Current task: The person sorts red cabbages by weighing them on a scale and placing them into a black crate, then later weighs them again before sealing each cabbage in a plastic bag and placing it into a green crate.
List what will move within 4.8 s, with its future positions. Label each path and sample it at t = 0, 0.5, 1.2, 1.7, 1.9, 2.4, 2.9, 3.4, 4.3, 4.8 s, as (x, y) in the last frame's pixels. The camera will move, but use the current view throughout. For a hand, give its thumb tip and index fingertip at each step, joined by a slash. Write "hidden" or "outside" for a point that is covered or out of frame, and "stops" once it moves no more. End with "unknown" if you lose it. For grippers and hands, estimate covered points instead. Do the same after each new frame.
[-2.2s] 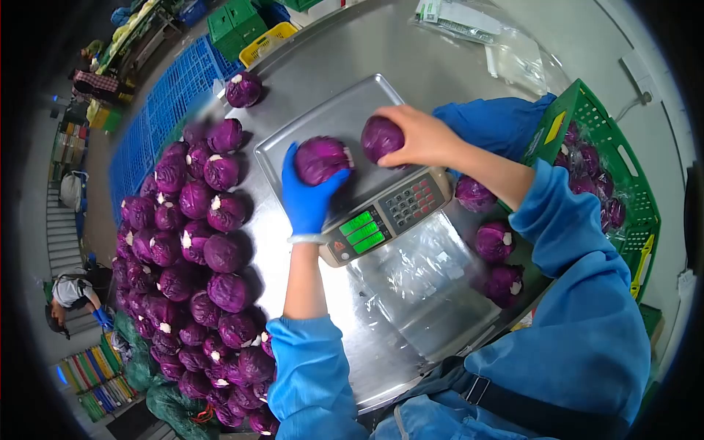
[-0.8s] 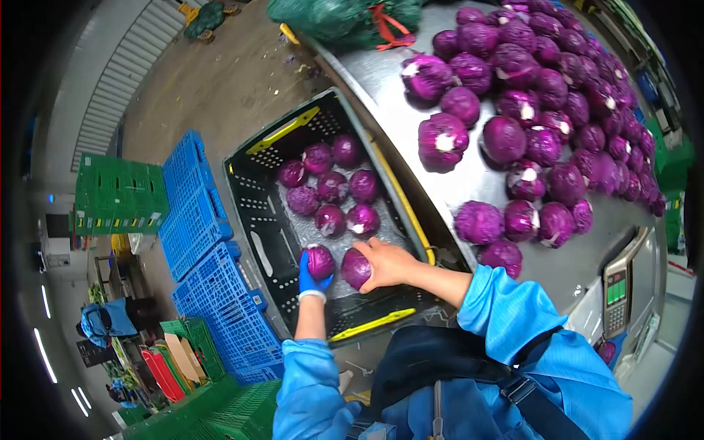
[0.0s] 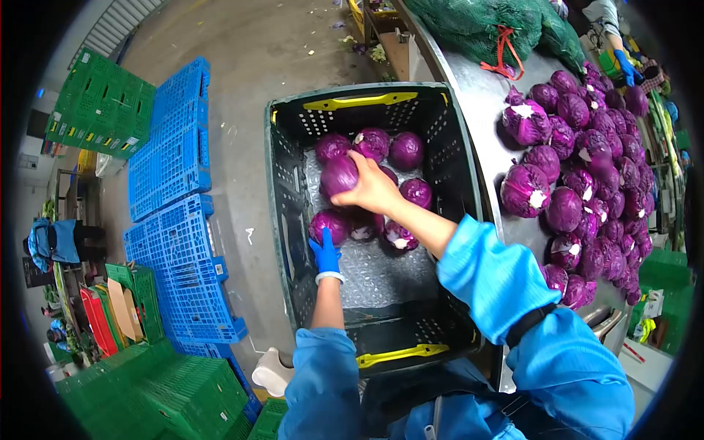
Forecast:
red cabbage: (340, 176) (310, 153) (413, 275) hidden hidden hidden hidden hidden hidden hidden
red cabbage: hidden hidden hidden hidden hidden (626, 280) (614, 354) (618, 361) (631, 355) (607, 309)
red cabbage: (617, 269) (617, 269) (617, 269) (617, 269) (617, 269) (617, 269) (617, 269) (622, 272) (620, 357) (620, 357)
left hand: (324, 227)/(308, 234) (324, 229)/(315, 237) (384, 234)/(396, 237) (378, 243)/(384, 243) (469, 249)/(454, 231) (599, 318)/(604, 296) (607, 312)/(612, 299) (621, 282)/(634, 283) (639, 336)/(626, 336) (616, 306)/(600, 295)
right hand: (337, 202)/(352, 151) (305, 176)/(319, 127) (417, 279)/(413, 254) (465, 306)/(464, 288) (607, 296)/(615, 285) (614, 281)/(631, 271) (605, 359)/(621, 351) (609, 374)/(618, 375) (626, 365)/(636, 351) (626, 280)/(635, 277)

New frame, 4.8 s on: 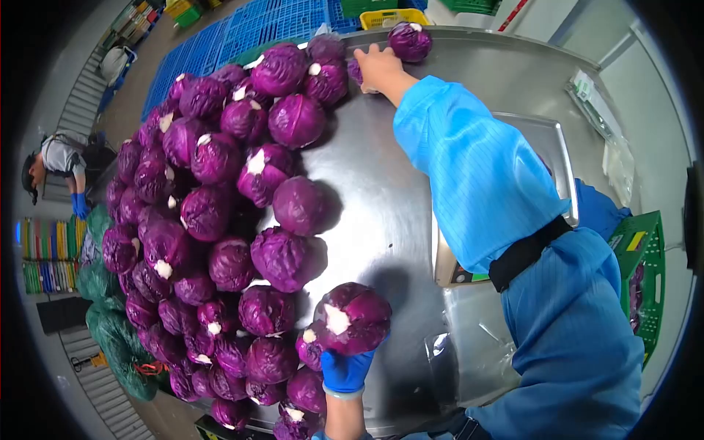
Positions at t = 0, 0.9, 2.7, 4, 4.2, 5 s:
red cabbage: (352, 318) (385, 358) hidden hidden hidden hidden
red cabbage: (363, 68) (565, 193) (554, 288) stops
red cabbage: (409, 42) (409, 42) (409, 42) (409, 42) (412, 41) (521, 182)
left hand: (323, 354)/(335, 305) (331, 385)/(373, 335) unknown
right hand: (363, 91)/(359, 58) (566, 222)/(569, 175) unknown

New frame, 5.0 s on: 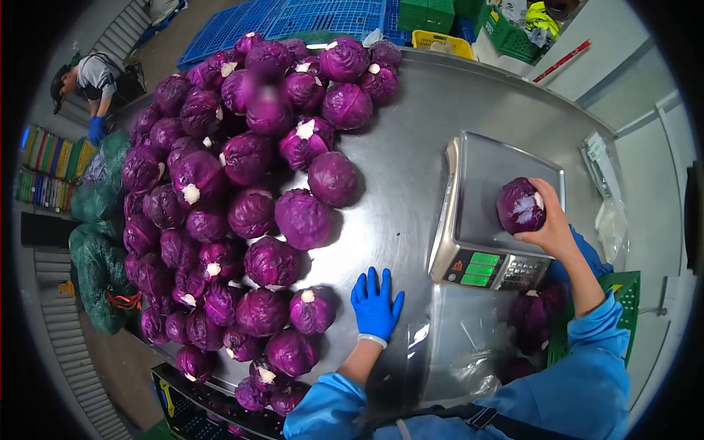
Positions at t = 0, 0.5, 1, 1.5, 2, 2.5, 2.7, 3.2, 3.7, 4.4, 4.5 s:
red cabbage: (520, 206) (526, 208) (526, 208) (528, 203) (319, 386) outside outside (281, 438) outside hidden hidden
red cabbage: (333, 178) (332, 174) (579, 257) (571, 235) (567, 232) (353, 419) outside (274, 439) (290, 437) hidden hidden
red cabbage: (269, 373) (269, 373) (269, 373) (269, 373) (269, 373) (269, 373) (269, 373) (269, 373) (269, 373) (366, 327) (446, 261)
left hand: (400, 294)/(386, 271) (390, 312)/(377, 287) (441, 287)/(433, 254) (539, 220)/(523, 170) (362, 393)/(332, 365) outside outside (273, 435)/(278, 431) outside/(276, 439) (234, 391)/(219, 377) (240, 363)/(226, 350)
right hand: (518, 235)/(534, 177) (314, 187)/(339, 148) (574, 267)/(591, 235) (595, 232)/(600, 217) (559, 247)/(582, 212) outside/(335, 405) outside outside/(256, 434) (250, 415)/(233, 407) (354, 381)/(360, 353) (422, 315)/(465, 261)

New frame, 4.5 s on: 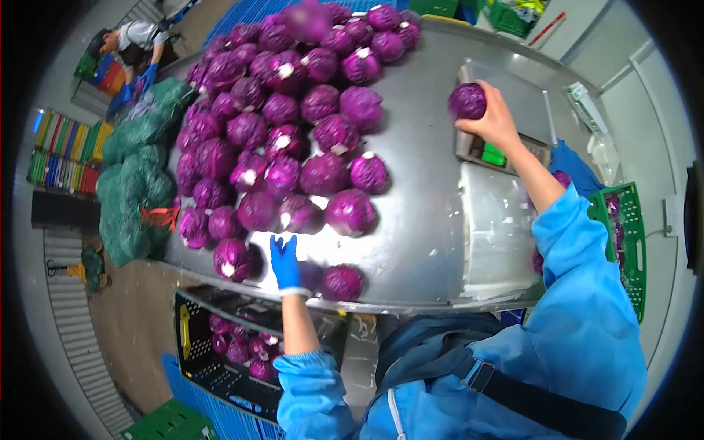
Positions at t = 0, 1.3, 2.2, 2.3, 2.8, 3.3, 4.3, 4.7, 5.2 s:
red cabbage: (468, 102) (570, 142) (541, 197) (537, 200) (583, 240) (571, 231) (293, 375) (320, 340) hidden
red cabbage: (298, 213) (515, 97) (504, 95) (504, 97) (503, 103) (505, 106) (294, 387) (293, 381) (274, 383)
left hand: (289, 238)/(274, 232) (513, 109)/(500, 68) (522, 96)/(495, 73) (520, 100)/(495, 74) (442, 28)/(417, 12) (510, 117)/(519, 80) (292, 386)/(279, 382) (296, 380)/(278, 383) (275, 375)/(255, 376)
right hand: (460, 123)/(477, 82) (584, 146)/(579, 132) (566, 196)/(544, 185) (565, 198)/(540, 186) (607, 243)/(583, 222) (597, 235)/(572, 216) (296, 387)/(274, 359) (320, 350)/(309, 343) (288, 370)/(276, 361)

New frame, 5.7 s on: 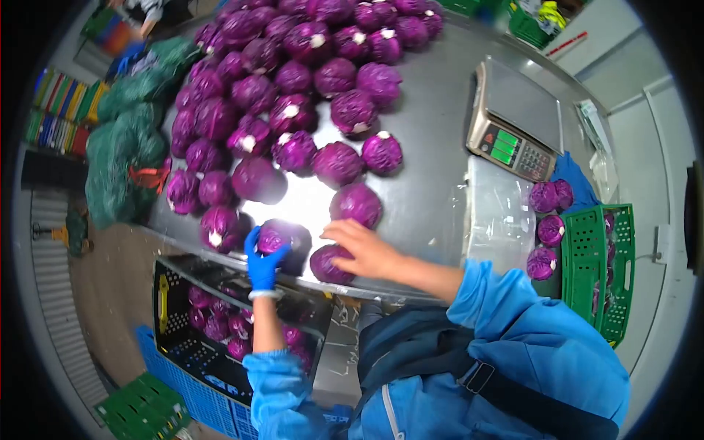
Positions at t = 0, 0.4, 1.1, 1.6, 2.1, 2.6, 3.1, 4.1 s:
crinkled red cabbage: (279, 239) (296, 176) (327, 150) (412, 187) stops
red cabbage: (355, 206) (352, 196) (372, 191) stops
small red cabbage: (382, 153) (382, 153) (422, 157) (554, 101) (575, 103) (575, 103) (575, 103) (565, 149)
red cabbage: (294, 151) (294, 151) (294, 151) (294, 151) (290, 152) (447, 74) (490, 77) (489, 76)
left hand: (285, 248)/(264, 226) (303, 184)/(299, 197) (349, 143)/(350, 128) (434, 114)/(421, 84) (287, 142)/(293, 146) (439, 82)/(423, 65) (497, 81)/(472, 65) (487, 91)/(478, 49)
right hand: (337, 258)/(328, 230) (369, 203)/(367, 170) (418, 174)/(424, 137) (535, 114)/(551, 95) (564, 141)/(576, 135) (575, 139)/(574, 142) (545, 123)/(542, 127) (559, 152)/(572, 143)

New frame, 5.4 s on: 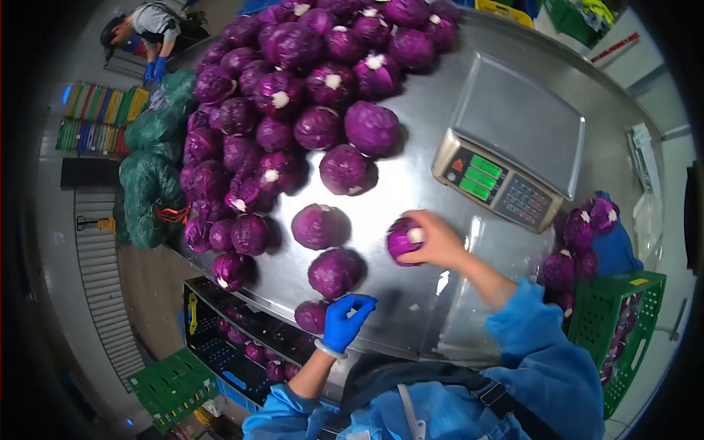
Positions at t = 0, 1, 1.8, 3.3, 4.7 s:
crinkled red cabbage: (407, 240) (538, 134) (603, 177) hidden hidden
red cabbage: (278, 93) (273, 96) (548, 123) hidden hidden
red cabbage: hidden hidden hidden (200, 92) (278, 225)
left hand: (371, 304)/(373, 299) (285, 102)/(256, 86) (539, 132)/(532, 79) (219, 107)/(195, 104) (296, 245)/(269, 205)
right hand: (408, 258)/(408, 213) (563, 200)/(580, 182) (593, 185)/(613, 166) (306, 179)/(296, 146) (287, 86)/(277, 67)

